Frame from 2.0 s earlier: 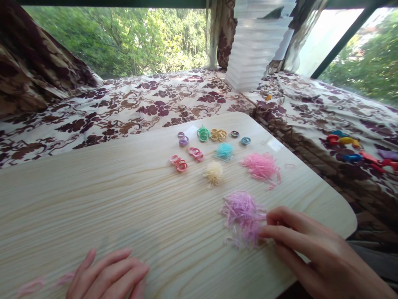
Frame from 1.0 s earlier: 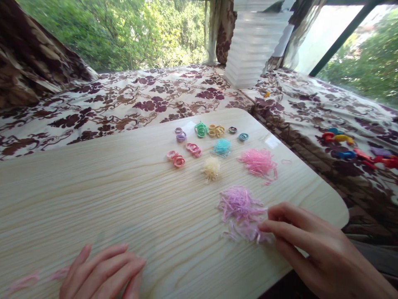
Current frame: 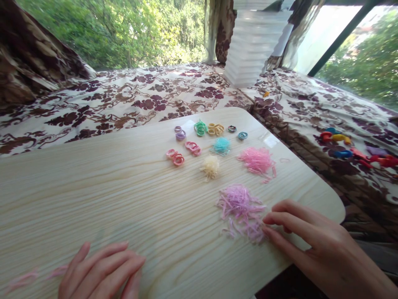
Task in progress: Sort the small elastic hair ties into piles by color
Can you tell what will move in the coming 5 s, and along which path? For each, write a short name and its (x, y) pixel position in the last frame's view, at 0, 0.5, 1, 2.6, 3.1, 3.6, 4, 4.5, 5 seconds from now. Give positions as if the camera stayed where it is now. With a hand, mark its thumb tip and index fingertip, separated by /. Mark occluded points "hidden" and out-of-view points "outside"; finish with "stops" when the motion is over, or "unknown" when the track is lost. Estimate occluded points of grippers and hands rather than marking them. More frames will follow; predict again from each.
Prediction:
small pale pink hair tie: hidden (262, 225) (270, 225) (278, 182) hidden hidden hidden hidden hidden
right hand: (271, 224)/(264, 226) (267, 222)/(264, 231) (274, 216)/(274, 231) (280, 183)/(278, 190) (295, 187)/(285, 185) (279, 187)/(264, 176) (285, 187)/(266, 183) (279, 219)/(257, 207) (276, 218)/(253, 211)

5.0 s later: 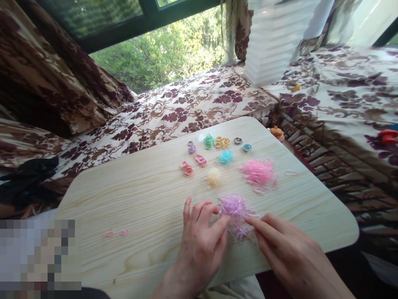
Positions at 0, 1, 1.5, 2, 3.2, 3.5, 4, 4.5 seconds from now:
left hand: (220, 224)/(231, 218) (221, 220)/(228, 210) (216, 223)/(225, 219) (216, 220)/(222, 219) (212, 237)/(210, 206) (213, 227)/(221, 218) (224, 236)/(219, 242) (200, 230)/(207, 226)
right hand: (259, 227)/(243, 218) (265, 232)/(253, 219) (264, 229)/(254, 217) (257, 225)/(254, 225) (273, 226)/(267, 213) (255, 222)/(253, 229) (257, 235)/(254, 241) (299, 188)/(292, 183)

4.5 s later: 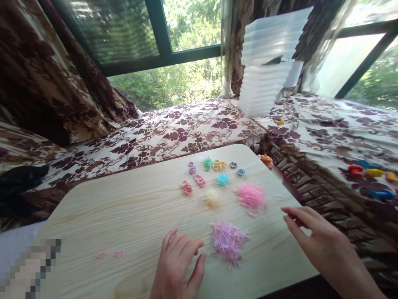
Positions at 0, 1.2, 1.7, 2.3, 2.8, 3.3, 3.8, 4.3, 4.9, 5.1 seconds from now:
left hand: (197, 251)/(204, 248) (163, 256)/(168, 251) (161, 244)/(167, 240) (157, 247)/(163, 244) (159, 249)/(165, 246) (158, 250)/(164, 247) (158, 251)/(164, 248) (157, 253)/(164, 249) (114, 254)/(122, 247) (68, 281)/(78, 274)
right hand: (284, 213)/(278, 208) (258, 210)/(258, 215) (257, 204)/(261, 214) (238, 190)/(237, 185) (241, 187)/(244, 192) (239, 187)/(239, 185) (247, 192)/(245, 193) (263, 184)/(257, 185) (184, 232)/(183, 225) (146, 256)/(141, 248)

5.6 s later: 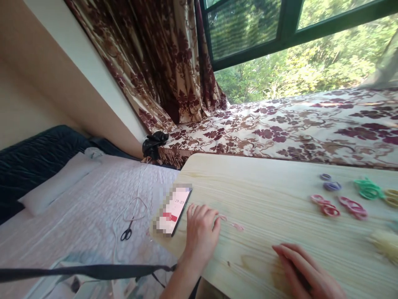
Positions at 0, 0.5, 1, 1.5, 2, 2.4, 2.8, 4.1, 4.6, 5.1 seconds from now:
left hand: (216, 216)/(222, 217) (227, 223)/(233, 228) (228, 223)/(232, 230) (228, 222)/(232, 231) (227, 222)/(232, 232) (228, 223)/(231, 232) (228, 226)/(232, 235) (227, 239)/(233, 247) (229, 232)/(238, 234) (243, 237)/(252, 244)

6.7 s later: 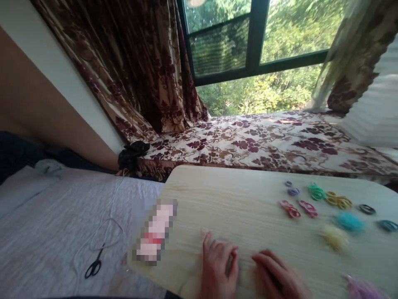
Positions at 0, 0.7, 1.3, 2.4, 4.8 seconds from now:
small brown hair tie: hidden (249, 263) (253, 269) hidden hidden
left hand: (230, 253)/(239, 252) (239, 265)/(247, 255) (242, 270)/(250, 258) (236, 271)/(245, 265) (236, 270)/(246, 268)
right hand: (260, 268)/(250, 260) (259, 269)/(248, 261) (258, 270)/(253, 273) (321, 295)/outside unknown

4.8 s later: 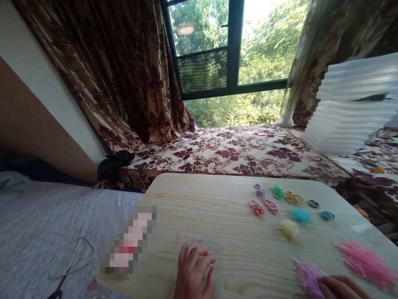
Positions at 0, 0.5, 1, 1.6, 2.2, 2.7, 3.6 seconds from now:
left hand: (207, 264)/(216, 261) (190, 253)/(196, 257) (184, 254)/(189, 257) (182, 270)/(186, 276) (193, 239)/(196, 241) (196, 235)/(197, 244) (212, 259)/(215, 267)

